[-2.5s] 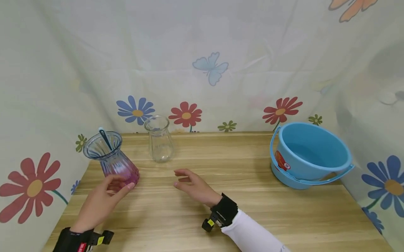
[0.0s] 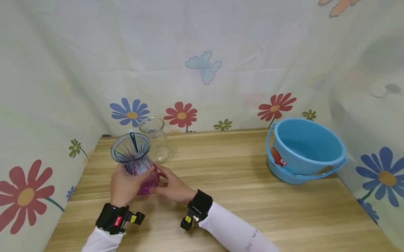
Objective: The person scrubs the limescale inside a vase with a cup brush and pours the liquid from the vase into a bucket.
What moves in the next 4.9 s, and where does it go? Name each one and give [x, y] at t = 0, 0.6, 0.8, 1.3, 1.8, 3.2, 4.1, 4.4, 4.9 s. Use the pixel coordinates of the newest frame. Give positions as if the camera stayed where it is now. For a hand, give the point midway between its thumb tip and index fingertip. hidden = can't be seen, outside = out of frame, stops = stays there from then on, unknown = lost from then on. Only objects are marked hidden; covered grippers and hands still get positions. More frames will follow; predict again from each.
blue and purple glass vase: [137, 165] [177, 169] [189, 172] [207, 177] [215, 182] stops
cup brush with teal handle: [136, 148] [179, 153] [191, 156] [209, 162] [218, 170] [219, 172] [219, 170] [219, 169] [223, 172]
left hand: [149, 160] [187, 165] [198, 169] [215, 175] [222, 182] stops
right hand: [156, 174] [187, 175] [198, 179] [212, 185] [218, 189] [240, 158] [218, 153] [219, 149] [225, 146]

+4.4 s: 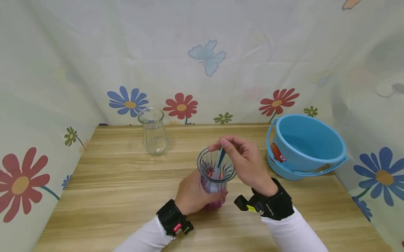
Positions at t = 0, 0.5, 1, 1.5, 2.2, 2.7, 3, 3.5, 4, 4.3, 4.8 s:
cup brush with teal handle: [219, 165] [223, 167] [215, 167] [214, 170] [214, 167] [212, 170] [211, 174] [213, 172] [220, 168] [220, 168] [216, 170]
right hand: [220, 144] [227, 141] [214, 157] [210, 161] [215, 153] [211, 162] [207, 166] [210, 162] [223, 148] [224, 148] [217, 154]

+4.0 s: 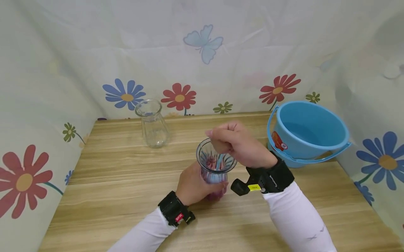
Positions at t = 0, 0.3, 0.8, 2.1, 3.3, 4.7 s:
cup brush with teal handle: [220, 160] [219, 160] [215, 161] [217, 159] [212, 160] [210, 159]
right hand: [222, 140] [223, 139] [215, 146] [222, 138] [211, 142] [209, 143]

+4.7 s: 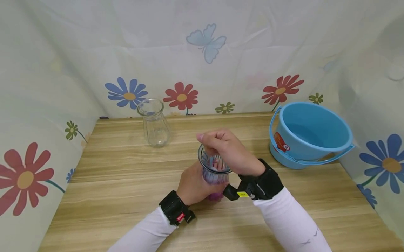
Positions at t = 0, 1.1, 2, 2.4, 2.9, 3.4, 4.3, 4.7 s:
cup brush with teal handle: [212, 160] [218, 158] [211, 161] [218, 161] [219, 161] [215, 164] [220, 163] [216, 166]
right hand: [211, 143] [221, 141] [210, 147] [215, 144] [216, 146] [209, 153] [223, 145] [215, 153]

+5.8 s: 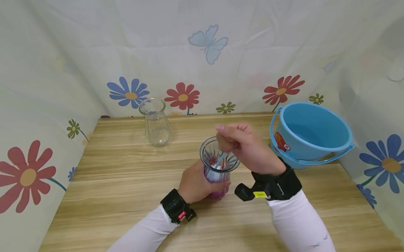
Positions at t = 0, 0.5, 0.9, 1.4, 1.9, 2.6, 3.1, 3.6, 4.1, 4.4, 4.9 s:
cup brush with teal handle: [221, 158] [217, 159] [212, 161] [214, 160] [219, 156] [213, 158] [214, 158] [217, 158] [212, 162] [215, 163] [219, 162]
right hand: [230, 136] [222, 141] [213, 148] [215, 145] [228, 135] [213, 142] [214, 142] [216, 145] [208, 149] [210, 149] [214, 147]

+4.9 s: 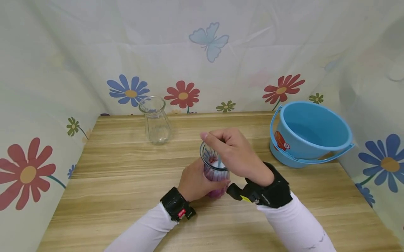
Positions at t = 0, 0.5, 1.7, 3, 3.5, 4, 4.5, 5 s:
right hand: [214, 145] [209, 150] [215, 144] [218, 144] [220, 143] [215, 145] [213, 147] [222, 140]

